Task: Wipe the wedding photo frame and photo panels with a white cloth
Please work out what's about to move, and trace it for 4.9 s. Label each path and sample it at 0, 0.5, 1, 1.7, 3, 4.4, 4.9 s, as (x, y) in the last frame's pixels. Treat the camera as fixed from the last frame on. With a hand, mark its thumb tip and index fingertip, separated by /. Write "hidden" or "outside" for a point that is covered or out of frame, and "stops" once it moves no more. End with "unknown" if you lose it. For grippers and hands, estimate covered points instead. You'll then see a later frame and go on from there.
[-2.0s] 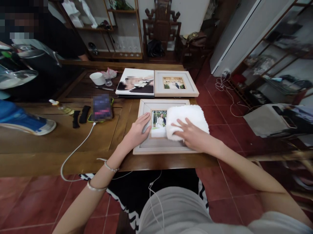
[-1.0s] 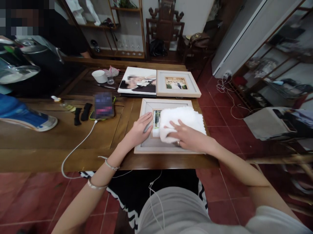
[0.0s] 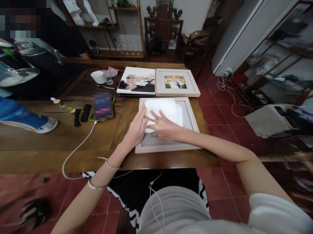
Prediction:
white cloth: (162, 114) (193, 127) (176, 101) (193, 102) (187, 102) (184, 100) (184, 143)
left hand: (147, 120)/(149, 107) (151, 122)/(153, 113) (153, 124)/(156, 119) stops
right hand: (159, 128)/(148, 127) (193, 143)/(179, 144) (177, 113)/(164, 107) (194, 113)/(182, 112) (180, 114)/(172, 108) (178, 111)/(170, 107) (187, 157)/(171, 157)

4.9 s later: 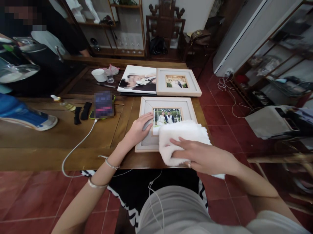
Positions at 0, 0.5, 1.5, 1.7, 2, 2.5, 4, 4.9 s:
white cloth: (185, 143) (180, 99) (188, 99) (185, 107) (189, 139) (185, 101) (183, 113) (185, 101)
right hand: (187, 156)/(171, 156) (181, 116)/(169, 107) (194, 109)/(179, 106) (189, 121)/(174, 117) (201, 153)/(178, 151) (184, 115)/(173, 105) (183, 126)/(168, 122) (181, 114)/(169, 107)

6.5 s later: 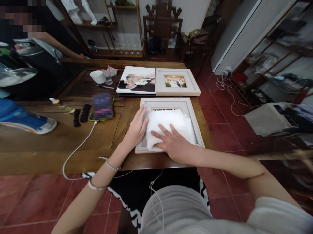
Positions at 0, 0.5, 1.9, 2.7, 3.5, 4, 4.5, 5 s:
white cloth: (169, 130) (202, 126) (204, 131) (162, 112) (199, 127) (198, 137) (199, 143) (199, 143)
light wooden frame with green garden wedding photo: (167, 122) (167, 122) (167, 122) (167, 122) (168, 123) (124, 89) (176, 66) (177, 73)
left hand: (148, 119)/(148, 107) (152, 124)/(154, 113) (151, 123)/(154, 115) (141, 117)/(143, 111) (149, 126)/(142, 119) (90, 108)/(88, 108) (153, 66)/(154, 71) (161, 77)/(158, 80)
right hand: (166, 147)/(154, 146) (200, 141)/(186, 138) (212, 144)/(194, 146) (166, 125)/(149, 122) (207, 147)/(192, 145) (210, 156)/(199, 158) (200, 73)/(198, 75) (198, 80)/(196, 81)

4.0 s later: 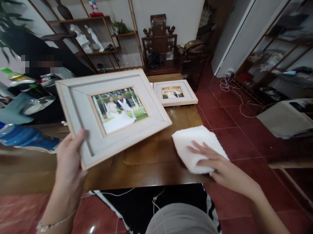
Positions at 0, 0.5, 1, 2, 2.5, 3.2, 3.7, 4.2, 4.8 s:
white cloth: (199, 149) (200, 156) (200, 156) (199, 156) (201, 152) (196, 141) (238, 122) (191, 132) (195, 136)
light wooden frame with green garden wedding photo: (119, 110) (169, 81) (174, 84) (174, 89) stops
white wedding couple portrait panel: (135, 96) (135, 96) (135, 96) (137, 94) (134, 94) (109, 98) (143, 150) (159, 149) (161, 137)
left hand: (91, 130)/(89, 131) (147, 84)/(149, 87) (158, 90)/(156, 93) (140, 93)/(136, 91) (128, 98)/(123, 101) (84, 107)/(82, 109) (121, 141)/(121, 137) (141, 138)/(144, 131) (149, 128)/(144, 119)
right hand: (210, 171)/(198, 173) (193, 85)/(192, 86) (194, 89)/(193, 90) (199, 141)/(190, 130) (202, 166)/(184, 150) (201, 158)/(191, 155) (234, 138)/(240, 147) (202, 149)/(194, 150) (201, 155)/(186, 146)

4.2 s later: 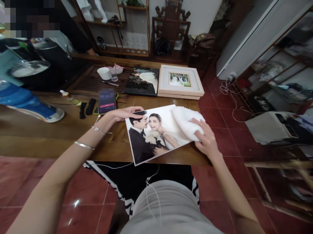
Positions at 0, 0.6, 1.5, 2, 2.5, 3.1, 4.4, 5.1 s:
white cloth: (189, 123) (192, 128) (184, 114) (182, 127) (181, 109) (179, 128) (182, 119) (181, 141)
white wedding couple portrait panel: (159, 132) (162, 123) stops
left hand: (143, 120)/(146, 115) (150, 113)/(147, 104) (151, 125)/(152, 115) (152, 125)/(151, 114) (152, 125)/(151, 113) (149, 123)/(150, 113) stops
right hand: (198, 138)/(190, 138) (196, 143)/(183, 134) (184, 126)/(176, 121) (191, 142)/(179, 140) (180, 121)/(173, 117) (181, 142)/(172, 139) (183, 131)/(175, 128) (184, 157)/(174, 157)

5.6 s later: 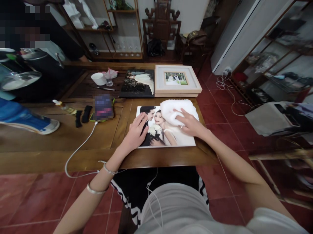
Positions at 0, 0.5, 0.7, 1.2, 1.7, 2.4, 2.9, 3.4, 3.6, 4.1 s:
white cloth: (179, 113) (181, 129) (178, 147) (181, 106) (187, 142) (179, 108) (177, 147) (171, 108) (171, 117) (171, 131)
right hand: (181, 125)/(173, 122) (182, 147)/(172, 144) (186, 167)/(171, 165) (180, 116)/(173, 112) (193, 161)/(183, 161) (177, 118)/(169, 115) (179, 166)/(167, 162) (167, 121)/(159, 117) (168, 132)/(158, 130) (172, 147)/(160, 146)

